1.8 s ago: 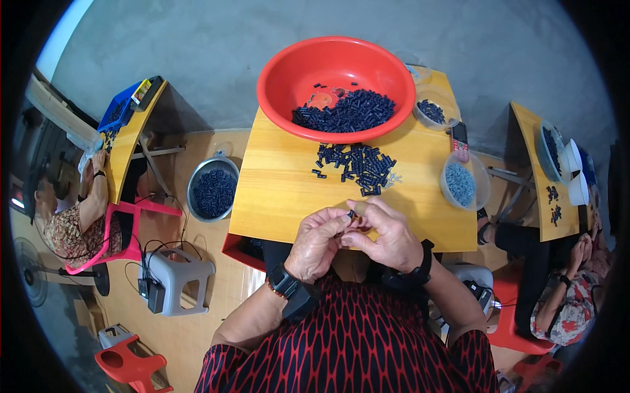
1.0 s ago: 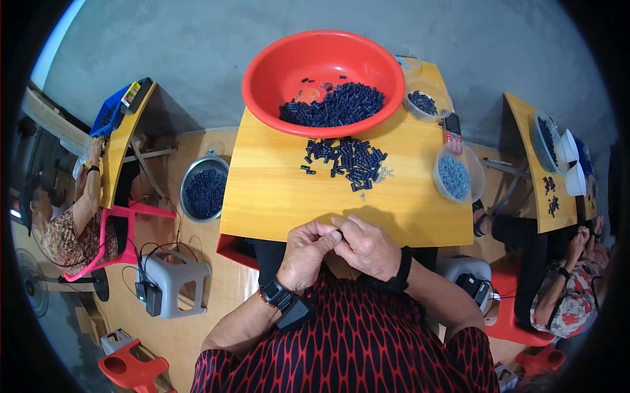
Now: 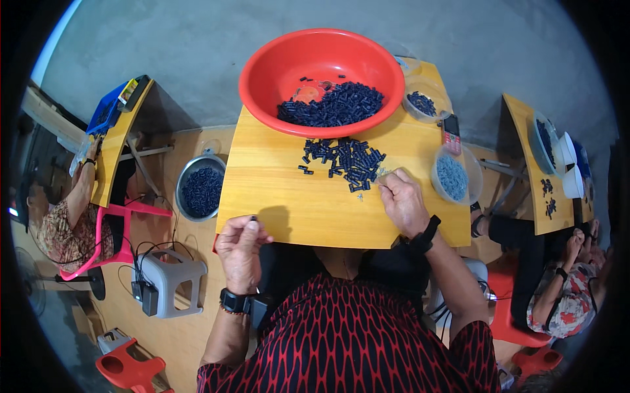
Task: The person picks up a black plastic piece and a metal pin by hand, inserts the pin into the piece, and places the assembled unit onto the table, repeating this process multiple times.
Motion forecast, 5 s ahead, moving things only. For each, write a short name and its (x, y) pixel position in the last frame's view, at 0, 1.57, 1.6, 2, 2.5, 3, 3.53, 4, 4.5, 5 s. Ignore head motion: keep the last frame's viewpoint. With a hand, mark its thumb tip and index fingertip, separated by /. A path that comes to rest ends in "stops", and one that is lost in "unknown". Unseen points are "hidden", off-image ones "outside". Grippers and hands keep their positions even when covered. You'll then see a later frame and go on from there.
black plastic piece: hidden hidden hidden hidden hidden hidden hidden (320, 183) (314, 195) (315, 205)
left hand: (251, 224)/(252, 219) (248, 203)/(244, 197) (263, 197)/(263, 192) (306, 177)/(308, 170) (301, 170)/(301, 165) (316, 173)/(316, 166) (324, 181)/(326, 174) (315, 186)/(314, 179) (315, 198)/(313, 190) (312, 209)/(310, 202)
right hand: (384, 187)/(384, 184) (394, 215)/(395, 211) (393, 215)/(394, 211) (390, 216)/(390, 212) (389, 217)/(389, 215) (389, 217)/(389, 215) (389, 217)/(389, 215) (390, 217)/(390, 213) (349, 198)/(349, 190) (324, 203)/(321, 196)

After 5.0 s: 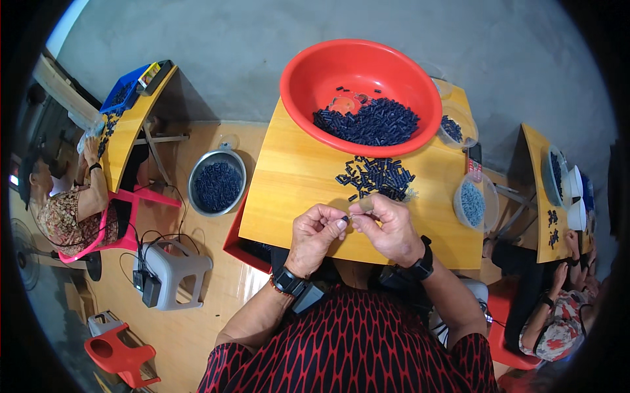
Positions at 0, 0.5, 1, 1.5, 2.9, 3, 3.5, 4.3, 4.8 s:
black plastic piece: (345, 219) (336, 216) (341, 221) (345, 229) (331, 210) (331, 210) (333, 210) (348, 219) (357, 228)
left hand: (343, 223)/(341, 215) (329, 216)/(330, 213) (331, 220)/(330, 219) (342, 232)/(337, 230) (330, 215)/(328, 209) (330, 214)/(329, 207) (332, 214)/(331, 208) (344, 224)/(345, 217) (354, 232)/(355, 226)
right hand: (357, 219)/(355, 212) (357, 218)/(355, 210) (354, 221)/(352, 214) (356, 228)/(353, 222) (367, 180)/(366, 178) (368, 181)/(368, 181) (367, 181)/(368, 182) (363, 217)/(359, 213) (369, 229)/(365, 223)

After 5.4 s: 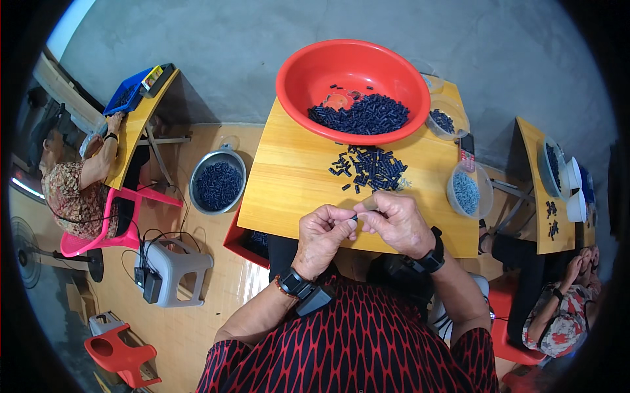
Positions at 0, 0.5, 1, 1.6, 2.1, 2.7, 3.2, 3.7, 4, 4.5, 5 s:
black plastic piece: (353, 217) (352, 214) (359, 219) (363, 221) (365, 221) (352, 234) (333, 246) hidden hidden hidden hidden
left hand: (352, 222)/(352, 215) (346, 218)/(348, 214) (354, 221)/(356, 218) (359, 224)/(362, 218) (359, 222)/(365, 220) (349, 236)/(349, 237) (331, 248)/(331, 247) (235, 232)/(241, 237) (245, 229)/(248, 232) (284, 203)/(285, 198) (341, 186)/(338, 182)
right hand: (365, 215)/(361, 212) (364, 218)/(361, 208) (368, 222)/(366, 219) (370, 224)/(368, 219) (366, 230)/(366, 212) (350, 246)/(361, 238) (334, 257)/(341, 246) (409, 197)/(406, 191) (404, 198)/(402, 195) (405, 203)/(406, 200) (409, 195)/(411, 195)

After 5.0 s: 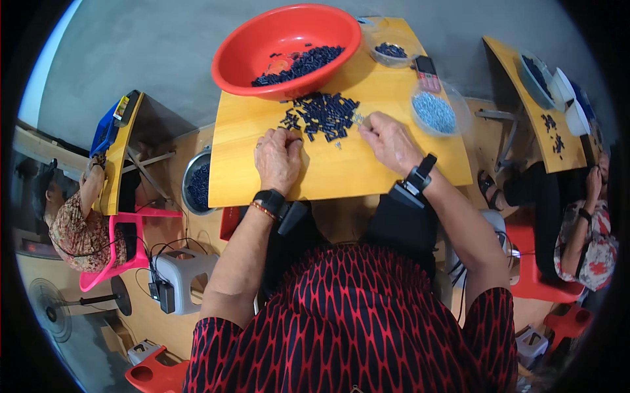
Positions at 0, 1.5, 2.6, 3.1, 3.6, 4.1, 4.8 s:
left hand: (297, 143)/(293, 140) (295, 134)/(289, 133) (291, 135)/(286, 135) (287, 136)/(284, 135) (286, 141)/(286, 138) (276, 144)/(276, 142) (309, 171)/(302, 169)
right hand: (368, 131)/(372, 131) (388, 141)/(387, 139) (384, 142)/(383, 140) (385, 146)/(383, 142) (388, 149)/(387, 146) (384, 150)/(380, 145) (510, 168)/(513, 167)

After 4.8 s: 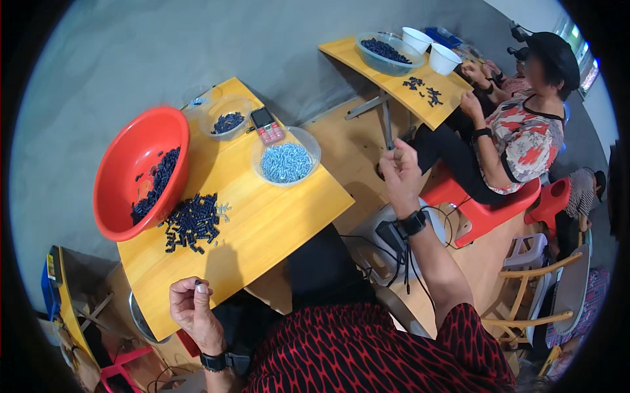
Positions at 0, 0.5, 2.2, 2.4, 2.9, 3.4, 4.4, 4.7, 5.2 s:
black plastic piece: (199, 282) (217, 277) (246, 271) (248, 267) (243, 273) stops
small metal pin: hidden hidden (253, 271) (259, 267) (255, 271) (251, 275) (238, 273) (242, 276) hidden
left hand: (201, 284)/(196, 285) (220, 280)/(214, 279) (248, 276)/(243, 270) (248, 270)/(243, 262) (242, 275)/(236, 270) (231, 278)/(230, 271) (230, 279)/(231, 275) (242, 281)/(238, 275) (238, 278)/(237, 275)
right hand: (386, 161)/(389, 158) (369, 187)/(372, 183) (259, 268)/(253, 262) (263, 265)/(257, 257) (259, 267)/(255, 264) (256, 270)/(247, 266) (242, 270)/(237, 268) (246, 273)/(239, 270) (249, 274)/(242, 269)

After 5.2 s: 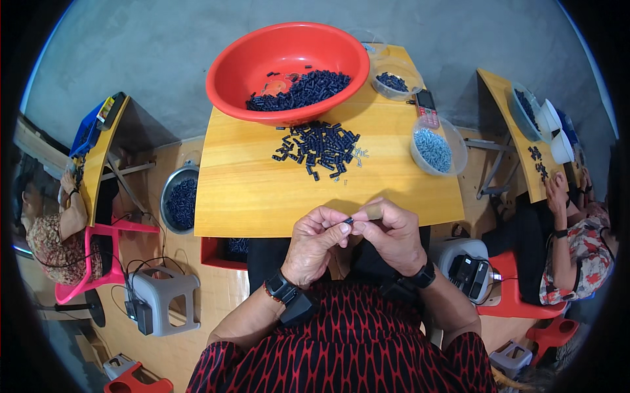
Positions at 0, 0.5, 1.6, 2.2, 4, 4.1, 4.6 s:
black plastic piece: (348, 221) (345, 217) (292, 186) (287, 182) (290, 183) (293, 185) (309, 193)
black plastic piece: hidden hidden hidden hidden (309, 179) (315, 182) (329, 193)
left hand: (345, 224)/(344, 221) (342, 223)/(340, 218) (292, 189)/(286, 186) (287, 187)/(283, 182) (288, 188)/(285, 184) (291, 189)/(287, 185) (306, 198)/(305, 191)
right hand: (359, 227)/(357, 219) (353, 221)/(351, 217) (323, 184)/(328, 180) (325, 164)/(321, 160) (312, 185)/(316, 178) (316, 190)/(319, 182) (332, 197)/(323, 187)

